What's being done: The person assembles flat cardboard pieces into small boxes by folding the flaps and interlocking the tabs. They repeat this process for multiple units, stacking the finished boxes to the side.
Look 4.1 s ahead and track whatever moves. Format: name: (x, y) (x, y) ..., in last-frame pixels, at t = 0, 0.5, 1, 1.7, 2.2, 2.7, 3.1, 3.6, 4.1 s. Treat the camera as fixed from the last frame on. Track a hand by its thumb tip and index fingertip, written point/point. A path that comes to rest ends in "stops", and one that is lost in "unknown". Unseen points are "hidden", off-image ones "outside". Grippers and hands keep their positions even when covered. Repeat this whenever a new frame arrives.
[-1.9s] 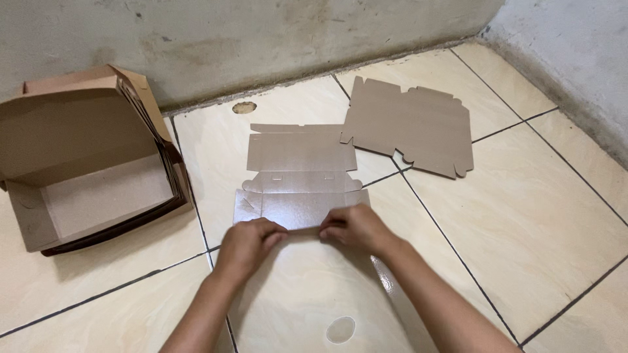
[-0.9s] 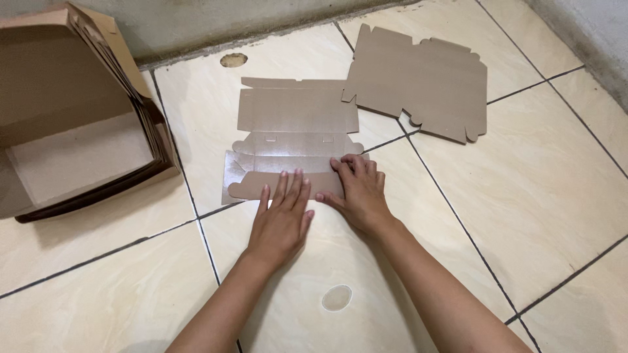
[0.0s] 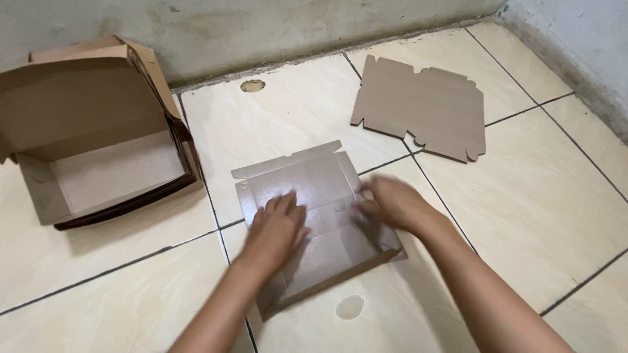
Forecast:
brown cardboard box blank with glossy inside: (314, 224) (318, 229) (320, 230) (324, 233) (327, 230) (313, 220) (321, 192) (329, 197) (326, 197)
left hand: (311, 229)/(305, 206) (322, 243)/(310, 194) (323, 242)/(303, 181) (322, 243)/(300, 167) (323, 241)/(275, 169) (343, 255)/(321, 223) (344, 226)/(324, 192) (342, 232)/(330, 216) (322, 194)/(318, 172)
right hand: (358, 208)/(363, 197) (317, 167)/(315, 159) (312, 169)/(308, 165) (315, 194)/(311, 170) (358, 181)/(350, 160) (317, 162)/(310, 155) (325, 139)/(322, 139) (344, 214)/(325, 189) (340, 215)/(330, 198)

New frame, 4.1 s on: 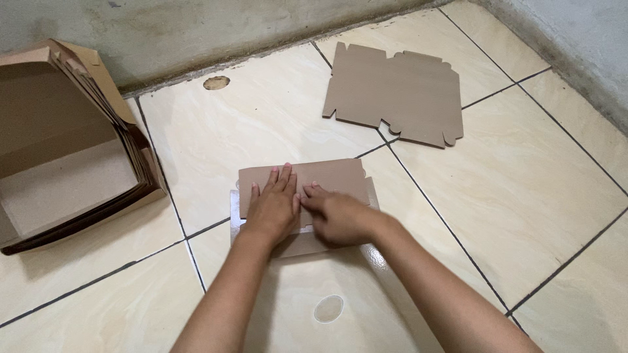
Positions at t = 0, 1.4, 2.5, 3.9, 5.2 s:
brown cardboard box blank with glossy inside: (304, 196) (310, 193) (317, 220) (323, 236) (314, 213)
left hand: (300, 193)/(296, 169) (328, 229)/(313, 204) (328, 298)/(318, 297) (298, 224)/(268, 187) (248, 199)/(260, 206)
right hand: (320, 215)/(309, 196) (339, 163)/(323, 148) (346, 262)/(336, 242) (361, 208)/(362, 186) (303, 288)/(295, 212)

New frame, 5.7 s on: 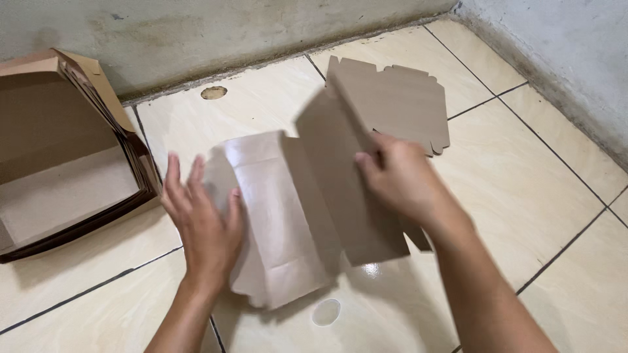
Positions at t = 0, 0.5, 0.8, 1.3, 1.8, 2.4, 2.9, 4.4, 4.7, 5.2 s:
brown cardboard box blank with glossy inside: (316, 201) (326, 228) (350, 233) (348, 233) (348, 233) (345, 237) (351, 234) (337, 240) stops
left hand: (236, 190)/(194, 158) (293, 246)/(283, 211) (308, 262)/(278, 203) (310, 267)/(274, 206) (309, 269)/(264, 188) (311, 248)/(273, 188) (309, 248)/(283, 186) (340, 242)/(324, 186) (336, 239)/(321, 196) (341, 240)/(336, 182)
right hand: (360, 157)/(361, 146) (382, 188)/(386, 159) (289, 180)/(282, 169) (286, 187)/(270, 180) (280, 214)/(267, 197) (301, 190)/(297, 167) (308, 214)/(301, 198) (345, 191)/(337, 184) (357, 189)/(352, 169) (359, 192)/(360, 185)

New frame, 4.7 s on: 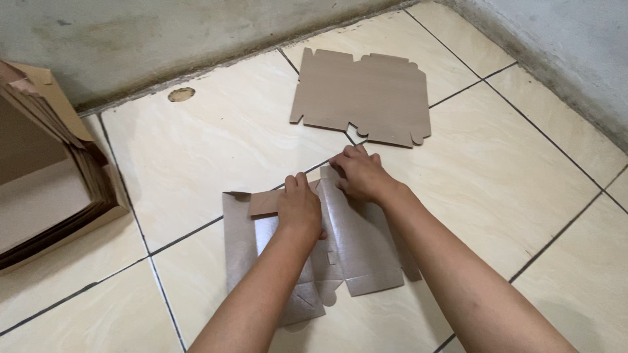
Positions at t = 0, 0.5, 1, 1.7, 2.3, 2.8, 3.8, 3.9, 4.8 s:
brown cardboard box blank with glossy inside: (322, 240) (322, 244) (324, 245) (327, 244) (327, 249) (361, 242) (358, 220) (359, 219) (359, 226)
left hand: (320, 240)/(302, 195) (324, 241)/(317, 179) (324, 244)/(325, 177) (314, 225)/(325, 181) (316, 224)/(316, 181) (285, 205)/(284, 205) (283, 234)/(272, 207) (283, 234)/(270, 208) (284, 214)/(282, 196)
right hand: (340, 186)/(334, 164) (341, 189)/(342, 182) (344, 194)/(330, 177) (380, 169)/(374, 159) (390, 185)/(374, 167) (318, 228)/(321, 198) (280, 186)/(273, 189) (278, 197)/(273, 197) (303, 195)/(300, 190)

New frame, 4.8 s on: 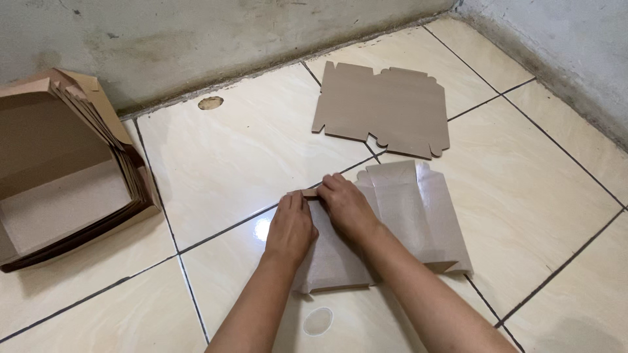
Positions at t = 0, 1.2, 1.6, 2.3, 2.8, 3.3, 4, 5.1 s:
brown cardboard box blank with glossy inside: (375, 230) (370, 235) (369, 234) (368, 230) (326, 236) stops
left hand: (303, 217)/(301, 201) (320, 220)/(339, 192) (314, 220)/(338, 189) (328, 204)/(321, 189) (347, 230)/(334, 196) (352, 230)/(332, 194) (352, 229)/(339, 188) (351, 228)/(337, 191)
right hand: (322, 200)/(319, 195) (372, 179)/(368, 175) (372, 193)/(357, 190) (396, 207)/(373, 191) (360, 186)/(350, 164) (356, 197)/(357, 172) (363, 216)/(353, 190) (379, 191)/(378, 177)

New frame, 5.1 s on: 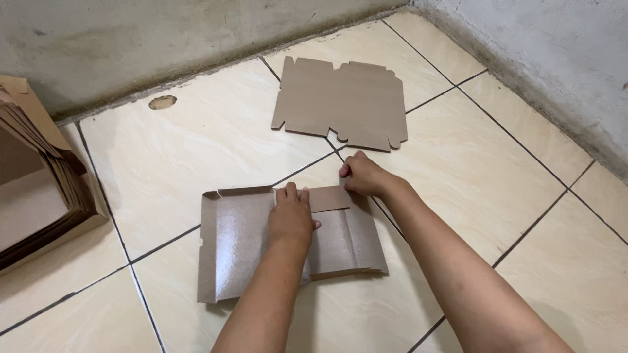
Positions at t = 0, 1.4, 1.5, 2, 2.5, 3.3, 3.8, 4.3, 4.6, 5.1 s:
brown cardboard box blank with glossy inside: (294, 238) (297, 241) (295, 241) (286, 222) (249, 165) (221, 186) (230, 171) (215, 173) (206, 197) (265, 177)
left hand: (319, 227)/(304, 189) (321, 227)/(303, 190) (320, 228)/(305, 192) (285, 170)/(298, 178) (273, 188)/(278, 181) (259, 201)/(265, 201) (269, 194)/(285, 191) (262, 184)/(271, 193) (279, 189)/(287, 196) (309, 230)/(289, 202)
right hand: (346, 187)/(345, 174) (374, 193)/(362, 181) (369, 186)/(364, 175) (361, 165)/(368, 168) (317, 208)/(311, 197) (307, 209)/(294, 202) (299, 189)/(314, 192) (289, 206)/(297, 181) (300, 189)/(296, 175) (356, 126)/(348, 126)

